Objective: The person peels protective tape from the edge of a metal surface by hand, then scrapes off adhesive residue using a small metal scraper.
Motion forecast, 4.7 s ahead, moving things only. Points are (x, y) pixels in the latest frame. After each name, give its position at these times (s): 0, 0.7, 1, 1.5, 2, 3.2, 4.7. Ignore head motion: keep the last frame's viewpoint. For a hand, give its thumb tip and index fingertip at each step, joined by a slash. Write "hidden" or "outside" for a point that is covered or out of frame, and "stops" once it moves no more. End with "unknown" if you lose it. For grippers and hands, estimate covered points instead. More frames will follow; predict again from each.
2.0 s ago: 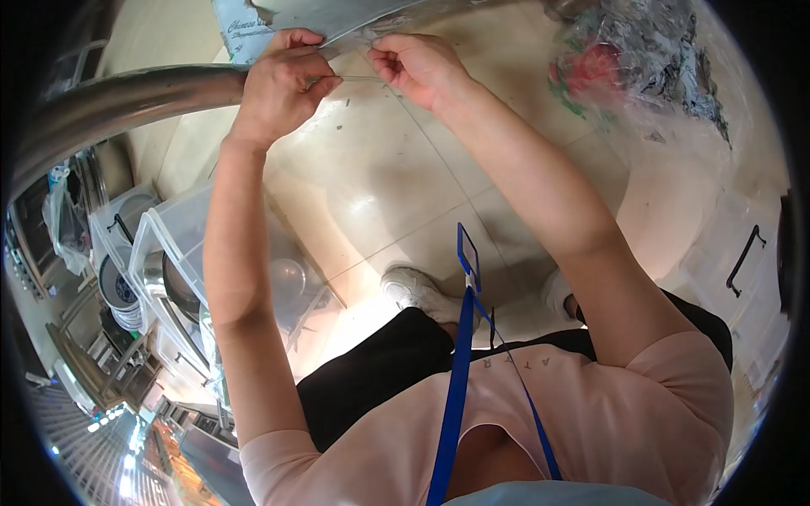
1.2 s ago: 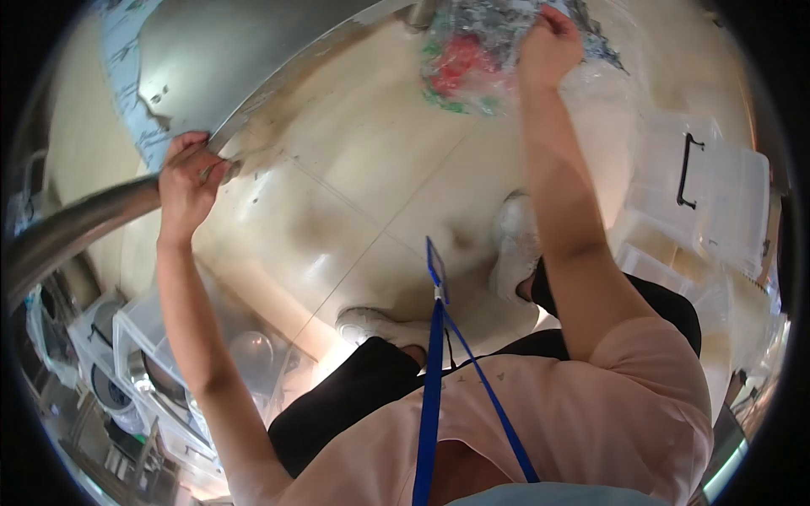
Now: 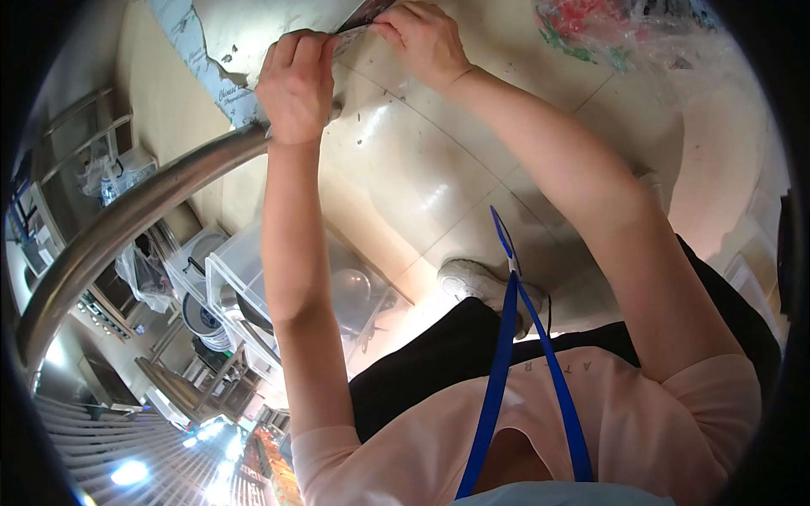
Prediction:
small flat metal scraper: (353, 33) (343, 47) (345, 41) (344, 41) (345, 40) (350, 38) (334, 52)
left hand: (332, 38)/(323, 41) (329, 45)/(319, 46) (322, 44)/(315, 44) (329, 46)/(316, 47) (330, 42)/(319, 43) (326, 45)/(317, 46) (314, 66)/(307, 68)
right hand: (380, 24)/(385, 21) (359, 51)/(364, 45) (369, 31)/(376, 28) (376, 30)/(379, 26) (368, 36)/(377, 30) (378, 30)/(382, 25) (365, 39)/(375, 34)

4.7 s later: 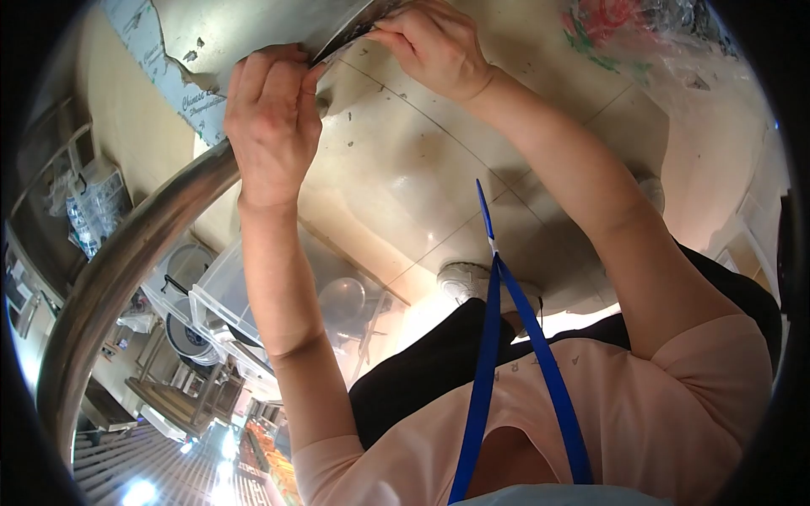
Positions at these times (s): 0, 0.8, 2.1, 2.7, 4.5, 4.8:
small flat metal scraper: (342, 48) (343, 50) (332, 63) (312, 108) (297, 119) (286, 126)
left hand: (314, 67)/(306, 71) (316, 66)/(308, 71) (302, 71)/(289, 77) (283, 136)/(290, 139) (311, 113)/(313, 111) (300, 110)/(301, 112)
right hand: (380, 32)/(398, 27) (369, 46)/(381, 36) (347, 67)/(365, 49) (339, 81)/(347, 68) (267, 129)/(264, 116) (249, 153)/(244, 145)

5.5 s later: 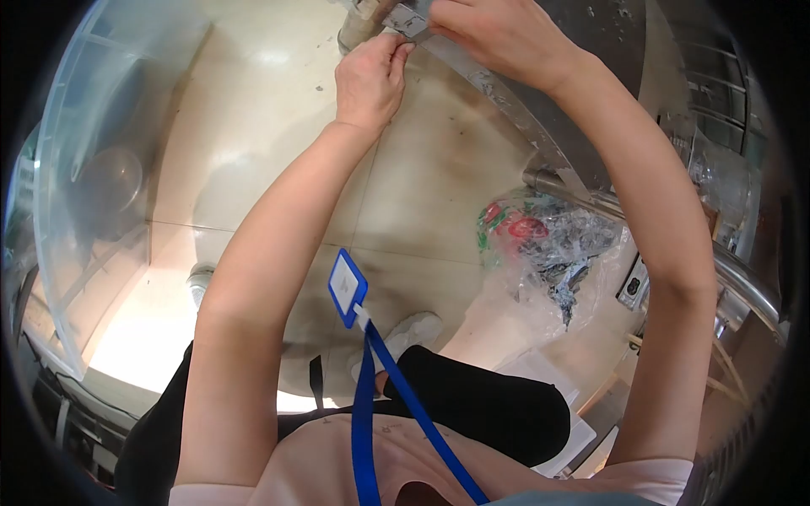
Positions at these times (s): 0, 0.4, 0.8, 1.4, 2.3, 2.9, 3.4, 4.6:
small flat metal scraper: (419, 34) (438, 54) (438, 47) (444, 50) (433, 49) (430, 46) (416, 37) (397, 27)
left hand: (408, 45)/(403, 42) (427, 61)/(421, 59) (422, 52)/(416, 49) (424, 56)/(418, 55) (414, 51)/(408, 50) (397, 43)/(394, 46) (401, 39)/(394, 38) (393, 39)/(389, 38)
right hand: (450, 32)/(457, 25) (461, 49)/(464, 41) (470, 55)/(481, 52) (480, 56)/(485, 54) (459, 50)/(465, 46) (467, 55)/(473, 51) (453, 39)/(461, 36) (411, 20)/(420, 15)

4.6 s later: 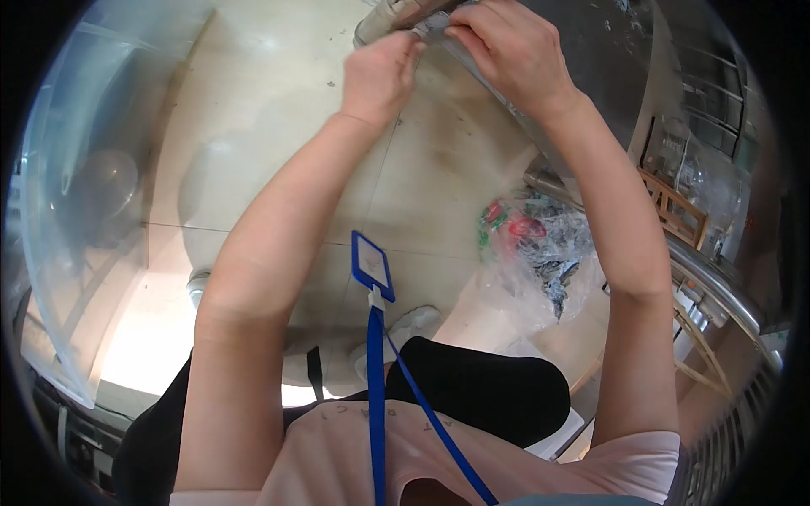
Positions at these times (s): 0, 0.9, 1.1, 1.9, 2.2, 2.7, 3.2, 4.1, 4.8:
small flat metal scraper: (434, 34) (443, 35) (438, 28) (435, 33) (453, 52) (435, 30) (428, 30) (461, 55) (461, 53)
left hand: (423, 43)/(418, 41) (416, 31)/(411, 30) (418, 34)/(414, 30) (416, 41)/(410, 38) (432, 51)/(426, 48) (418, 47)/(416, 41) (405, 38)/(402, 35) (446, 60)/(434, 59) (443, 54)/(429, 60)
right hand: (456, 33)/(468, 30) (486, 32)/(501, 35) (476, 35)/(490, 33) (467, 38)/(485, 36) (486, 55)/(504, 55) (472, 40)/(487, 41) (460, 27)/(479, 25) (498, 64)/(513, 66) (494, 60)/(516, 66)

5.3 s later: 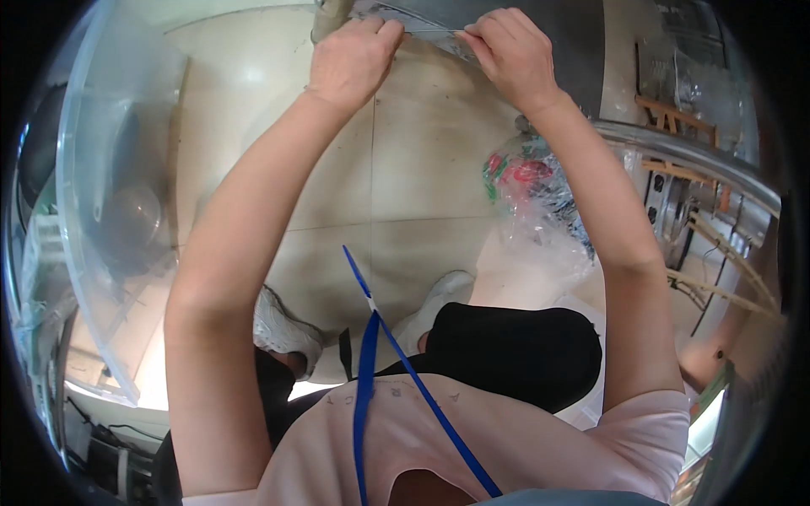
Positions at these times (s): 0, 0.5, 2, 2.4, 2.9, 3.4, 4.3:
small flat metal scraper: (428, 34) (459, 39) (455, 36) (454, 35) (450, 36) (462, 45) (464, 45)
left hand: (399, 39)/(387, 37) (435, 24)/(433, 17) (405, 27)/(416, 24) (408, 22)/(412, 21) (407, 26)/(408, 27) (427, 34)/(430, 29) (479, 34)/(482, 30)
right hand: (467, 34)/(479, 35) (494, 58)/(501, 62) (480, 63)/(488, 69) (481, 62)/(487, 68) (478, 62)/(485, 66) (476, 73)/(479, 74) (456, 59)/(459, 69)

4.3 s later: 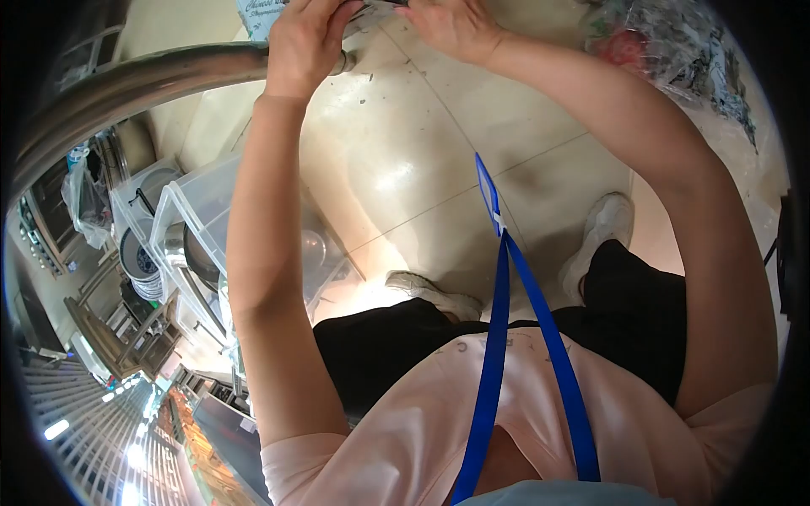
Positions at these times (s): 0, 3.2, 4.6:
small flat metal scraper: (378, 8) hidden (336, 40)

